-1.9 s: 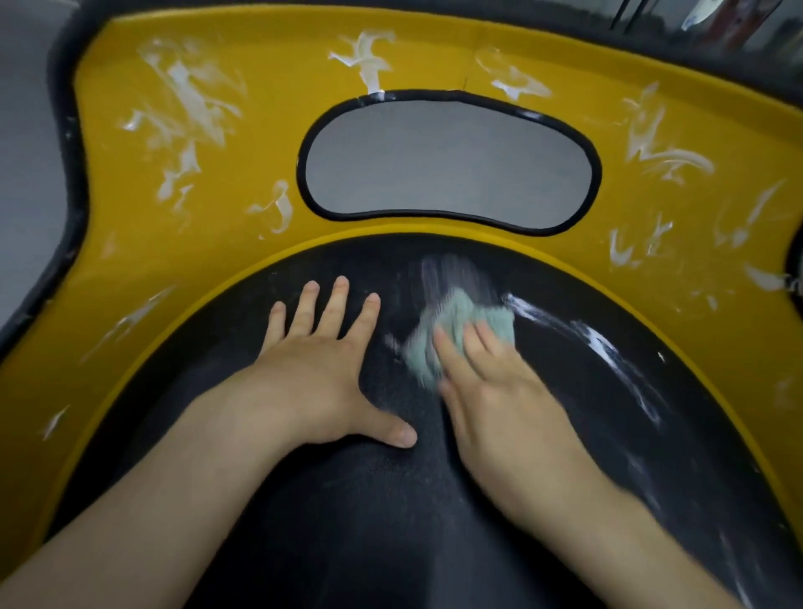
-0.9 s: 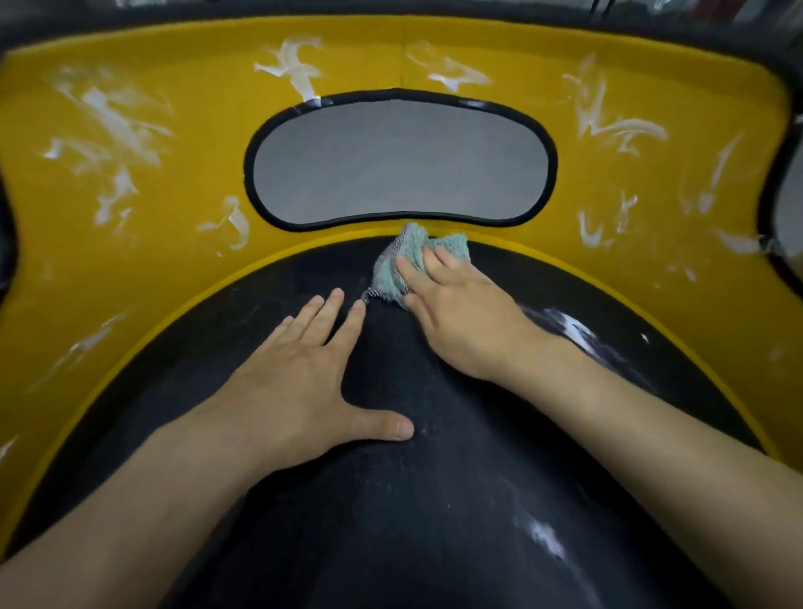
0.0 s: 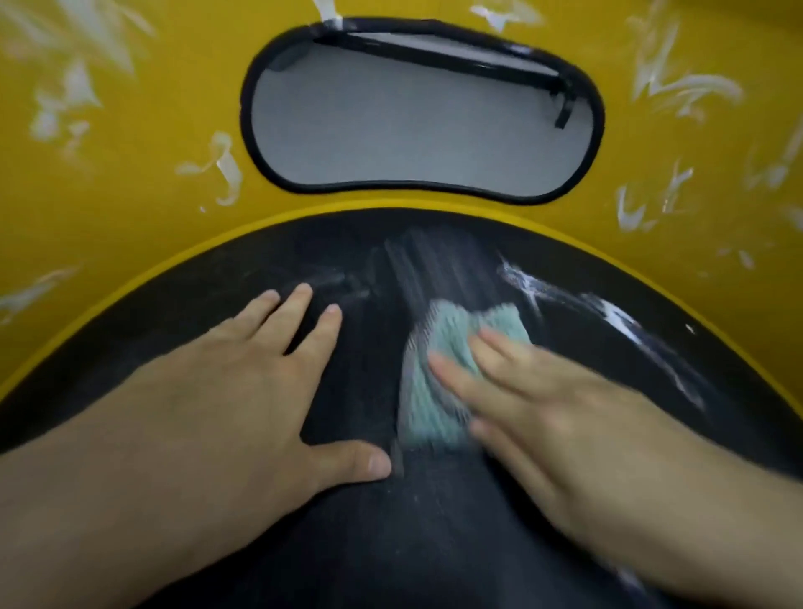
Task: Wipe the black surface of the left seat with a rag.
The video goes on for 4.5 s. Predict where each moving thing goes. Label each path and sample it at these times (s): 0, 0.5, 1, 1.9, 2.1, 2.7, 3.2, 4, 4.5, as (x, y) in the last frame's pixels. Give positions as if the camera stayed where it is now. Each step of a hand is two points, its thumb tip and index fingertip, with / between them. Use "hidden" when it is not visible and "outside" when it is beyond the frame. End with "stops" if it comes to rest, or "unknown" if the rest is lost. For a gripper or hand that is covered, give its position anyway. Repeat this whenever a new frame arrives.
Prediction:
light green knitted rag: (459, 370) (551, 424) (546, 312) (562, 337) (524, 266) (539, 293) (537, 285) (557, 340) (586, 412)
left hand: (418, 469)/(357, 286) (537, 505)/(470, 301) (534, 418)/(470, 281) (580, 433)/(501, 281) (593, 421)/(489, 265) (603, 437)/(498, 265) (597, 430)/(497, 272) (572, 429)/(495, 269) (544, 424)/(470, 261)
right hand: (470, 404)/(439, 350) (565, 464)/(520, 407) (545, 349)/(516, 286) (565, 377)/(537, 325) (517, 290)/(507, 241) (536, 325)/(522, 267) (536, 323)/(523, 270) (551, 370)/(521, 303) (600, 468)/(554, 387)

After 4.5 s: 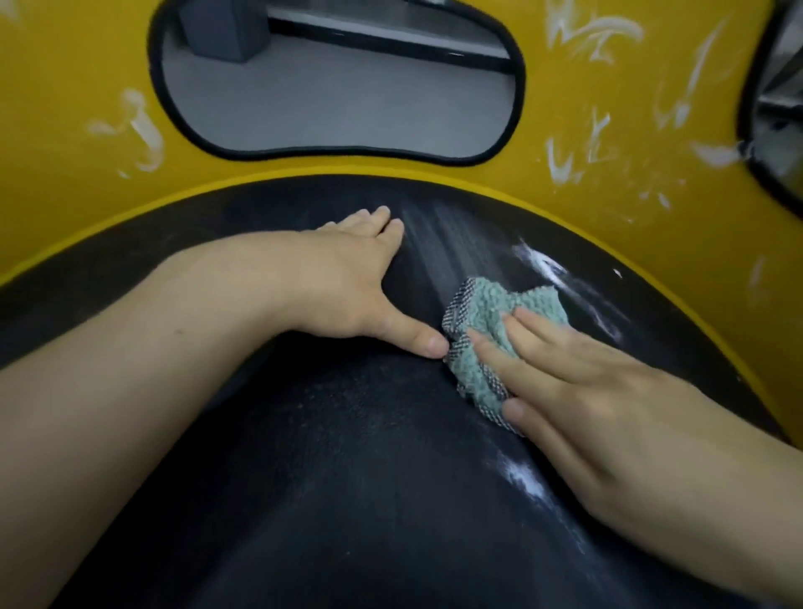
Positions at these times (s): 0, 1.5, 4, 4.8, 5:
light green knitted rag: (502, 345) (426, 296) (534, 463) (434, 276) (458, 332)
left hand: (455, 354)/(401, 218) (415, 370)/(379, 228) (436, 444)/(380, 259) (432, 441)/(378, 262) (417, 450)/(373, 267)
right hand: (510, 393)/(477, 328) (429, 326)/(406, 260) (477, 471)/(455, 373) (417, 279)/(418, 215) (445, 363)/(427, 278)

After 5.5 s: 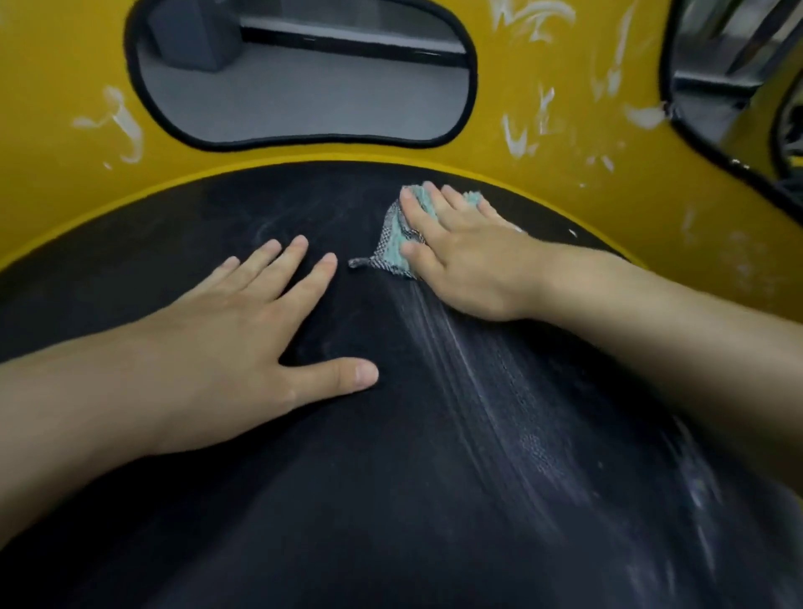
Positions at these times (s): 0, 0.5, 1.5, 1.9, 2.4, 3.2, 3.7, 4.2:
light green knitted rag: (429, 230) (444, 268) (522, 322) (575, 403) (570, 335) (495, 220) (503, 230) (508, 242)
left hand: (387, 372)/(354, 239) (432, 413)/(413, 265) (512, 395)/(474, 250) (519, 381)/(487, 248) (519, 371)/(478, 232) (541, 330)/(474, 215) (525, 333)/(471, 221) (520, 337)/(468, 217)
right hand: (415, 237)/(414, 182) (434, 272)/(426, 209) (515, 330)/(487, 257) (566, 420)/(527, 345) (558, 360)/(523, 284) (479, 225)/(481, 182) (493, 238)/(493, 192) (491, 252)/(485, 201)

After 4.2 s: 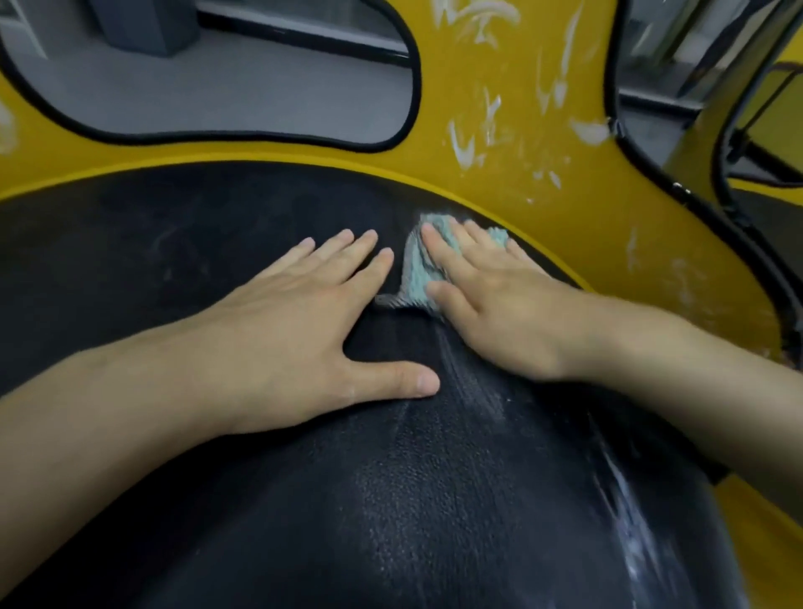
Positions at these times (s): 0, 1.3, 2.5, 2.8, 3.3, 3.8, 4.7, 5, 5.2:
light green knitted rag: (449, 260) (454, 271) (477, 321) (434, 226) (445, 242) (492, 307) (512, 389) (439, 233) (450, 285)
left hand: (444, 381)/(404, 232) (449, 397)/(393, 229) (454, 399)/(388, 237) (456, 395)/(389, 237) (461, 399)/(394, 237) (469, 433)/(414, 244) (470, 431)/(402, 245) (468, 426)/(401, 243) (456, 423)/(390, 248)
right hand: (429, 271)/(427, 214) (442, 283)/(450, 224) (461, 346)/(452, 263) (416, 238)/(425, 191) (428, 253)/(435, 203) (477, 323)/(472, 252) (493, 421)/(473, 323) (425, 241)/(432, 192) (438, 302)/(438, 233)

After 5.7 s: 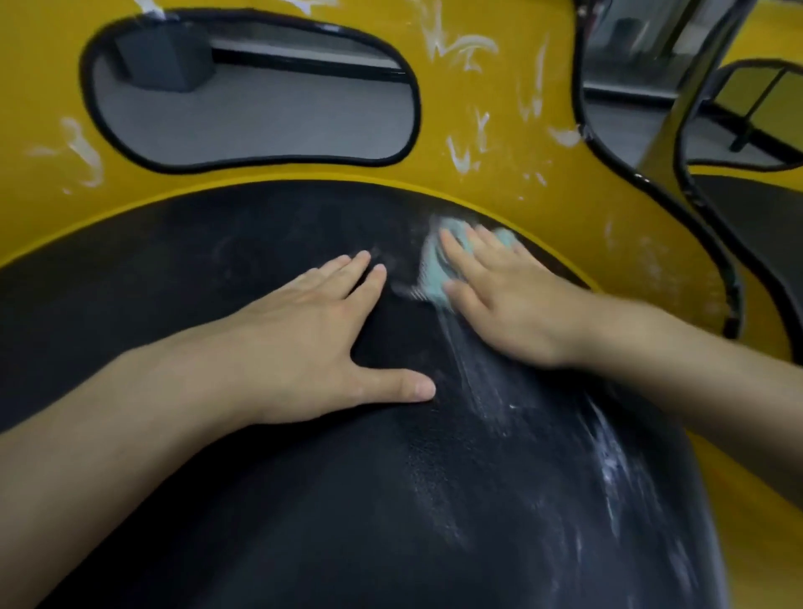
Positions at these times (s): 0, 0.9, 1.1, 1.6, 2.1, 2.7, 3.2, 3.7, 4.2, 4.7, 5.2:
light green knitted rag: (462, 261) (325, 260) (321, 293) (479, 234) (484, 261) (503, 305) (510, 301) (550, 387) (584, 433) (587, 401) (591, 390)
left hand: (437, 382)/(390, 253) (245, 233)/(294, 184) (253, 245)/(300, 194) (374, 307)/(415, 245) (385, 313)/(427, 246) (470, 347)/(468, 256) (452, 443)/(459, 296) (486, 497)/(475, 322) outside/(511, 464) outside/(528, 445) outside/(525, 443)
right hand: (446, 277)/(444, 226) (308, 269)/(307, 217) (311, 308)/(307, 245) (463, 244)/(472, 203) (469, 271)/(469, 222) (496, 310)/(492, 249) (493, 308)/(505, 252) (535, 403)/(540, 326) (570, 450)/(568, 363) (572, 419)/(582, 339) (572, 404)/(583, 329)

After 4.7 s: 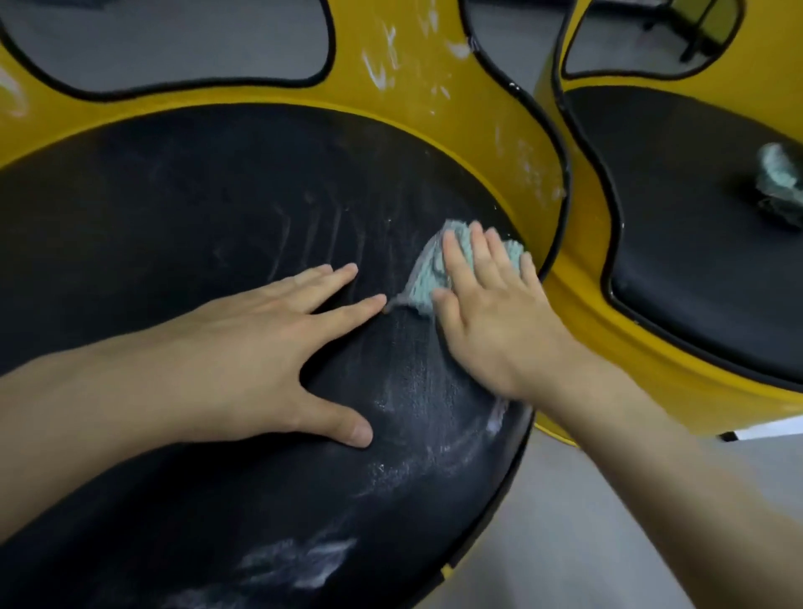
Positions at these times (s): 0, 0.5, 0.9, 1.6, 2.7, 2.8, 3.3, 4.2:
light green knitted rag: (460, 266) (466, 259) (438, 402) (431, 401) (416, 323) (413, 331) (406, 244) (458, 374)
left hand: (382, 451)/(400, 287) (382, 441)/(398, 285) (379, 405)/(389, 294) (424, 310)/(399, 320) (301, 262)/(312, 259) (323, 268)/(323, 257) (280, 197)/(292, 195) (329, 299)/(345, 239)
right hand: (445, 278)/(460, 222) (448, 268)/(463, 216) (447, 373)/(419, 313) (395, 358)/(444, 353) (537, 286)/(514, 275) (513, 287)/(508, 257) (524, 292)/(490, 297) (420, 402)/(428, 337)

